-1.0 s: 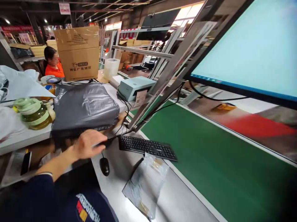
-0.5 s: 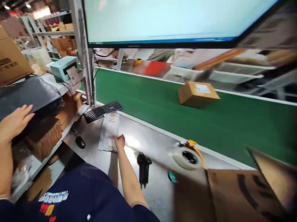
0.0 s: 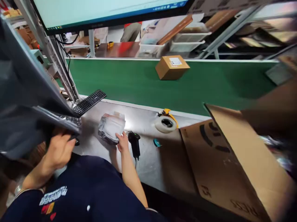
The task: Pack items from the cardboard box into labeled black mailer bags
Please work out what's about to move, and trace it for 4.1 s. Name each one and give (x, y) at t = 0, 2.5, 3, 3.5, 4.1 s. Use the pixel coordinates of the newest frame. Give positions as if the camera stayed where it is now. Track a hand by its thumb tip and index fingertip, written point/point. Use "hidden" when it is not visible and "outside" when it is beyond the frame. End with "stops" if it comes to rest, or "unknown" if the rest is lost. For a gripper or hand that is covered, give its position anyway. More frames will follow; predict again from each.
silver plastic pouch: (111, 128) (104, 119) (114, 119) (111, 120) (105, 114)
black mailer bag: (30, 102) (125, 123) stops
left hand: (74, 137)/(76, 135) (107, 124)/(108, 123) (110, 122)/(113, 132) (103, 118)/(103, 106) (109, 119)/(109, 121)
right hand: (113, 131)/(115, 131) (120, 128)/(122, 125) unknown

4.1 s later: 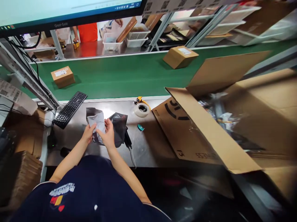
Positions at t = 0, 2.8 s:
silver plastic pouch: (96, 123) (113, 144)
black mailer bag: (118, 128) (96, 130)
left hand: (98, 123)/(98, 123) (83, 128)/(81, 126)
right hand: (96, 128)/(104, 119) (113, 143)/(114, 142)

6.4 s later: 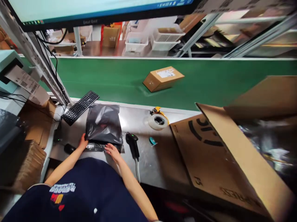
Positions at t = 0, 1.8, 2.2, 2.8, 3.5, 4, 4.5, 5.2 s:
black mailer bag: (104, 126) (102, 132) (102, 132) (103, 139) (103, 150) (103, 143) (104, 140) (108, 142)
left hand: (90, 140)/(87, 133) (84, 152)/(83, 155) unknown

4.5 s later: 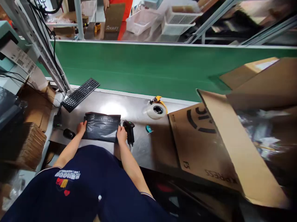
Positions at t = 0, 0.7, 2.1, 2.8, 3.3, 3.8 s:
left hand: (85, 122)/(84, 125) (98, 127)/(94, 117) (95, 122)/(89, 113) unknown
right hand: (120, 127)/(119, 129) (120, 125)/(123, 119) (102, 126)/(107, 118) (116, 146)/(114, 144) (125, 124)/(124, 121) (131, 124)/(129, 120)

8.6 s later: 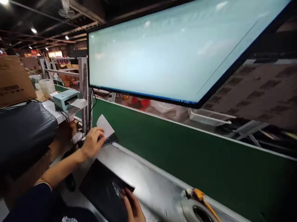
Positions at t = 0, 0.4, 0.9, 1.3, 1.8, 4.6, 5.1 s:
white shipping label: (105, 126) (109, 181) (104, 187) (104, 188) (105, 187) hidden hidden
left hand: (104, 135)/(103, 137) (102, 176)/(101, 178) (95, 182)/(95, 183) (94, 185)/(94, 184) (98, 183)/(100, 179) (142, 216)/(150, 217) (147, 202)/(151, 193)

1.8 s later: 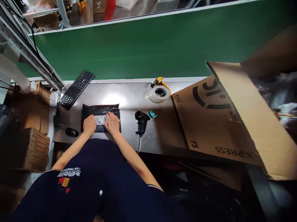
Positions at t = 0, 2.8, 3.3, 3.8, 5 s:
brown bagged item: hidden outside (151, 108) (95, 111) (98, 104)
left hand: (95, 122)/(95, 118) (130, 120)/(135, 117) (133, 114)/(134, 104) (87, 109)/(89, 112) (93, 103)/(95, 105)

